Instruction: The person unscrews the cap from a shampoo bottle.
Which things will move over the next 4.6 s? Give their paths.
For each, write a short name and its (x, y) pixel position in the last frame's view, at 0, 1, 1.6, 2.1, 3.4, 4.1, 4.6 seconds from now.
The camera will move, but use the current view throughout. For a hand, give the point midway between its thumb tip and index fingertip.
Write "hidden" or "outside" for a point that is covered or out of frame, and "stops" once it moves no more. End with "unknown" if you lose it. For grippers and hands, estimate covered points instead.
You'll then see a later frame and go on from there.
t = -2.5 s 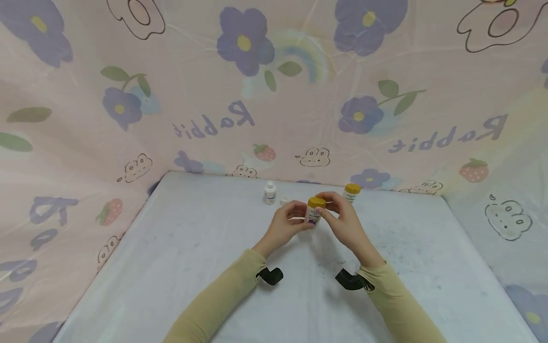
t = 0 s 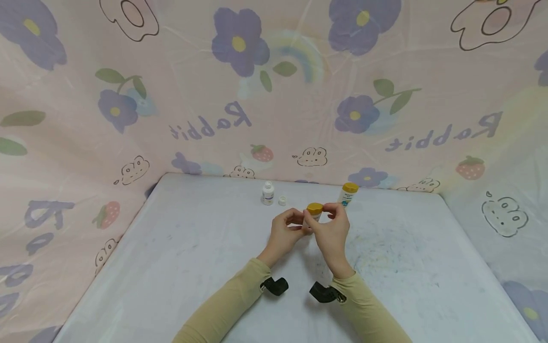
white bottle with purple label: (311, 219) (307, 220) (304, 218) stops
left hand: (313, 225) (311, 222) (307, 219) (307, 220) stops

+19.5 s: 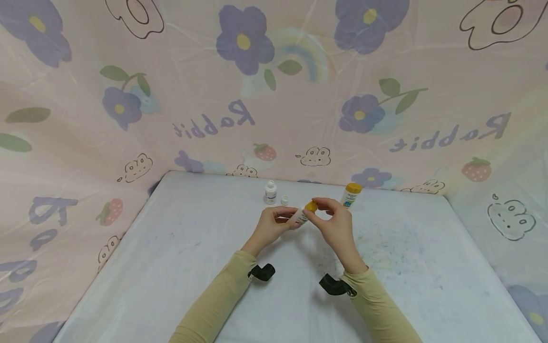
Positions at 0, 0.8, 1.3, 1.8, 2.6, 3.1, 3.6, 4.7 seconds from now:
white bottle with purple label: (300, 217) (302, 217) (302, 217) (303, 218) (292, 213) (280, 207) (268, 204) (268, 205)
yellow bottle cap: (311, 208) (313, 208) (313, 209) (314, 210) (320, 205) (316, 208) (305, 214) (287, 215)
left hand: (302, 219) (303, 219) (303, 220) (303, 221) (294, 216) (282, 210) (271, 206) (271, 204)
right hand: (311, 206) (312, 206) (313, 209) (314, 210) (320, 206) (316, 209) (304, 215) (287, 216)

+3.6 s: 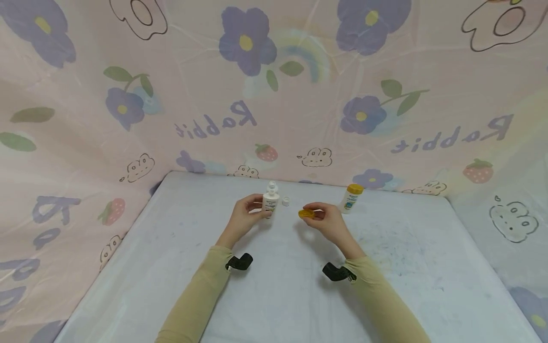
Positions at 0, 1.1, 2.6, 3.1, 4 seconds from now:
yellow bottle cap: (307, 214) (288, 215) stops
left hand: (272, 206) (272, 205) (262, 210) (253, 223) (292, 231)
right hand: (306, 215) (288, 217) (304, 215) (318, 225) (365, 239)

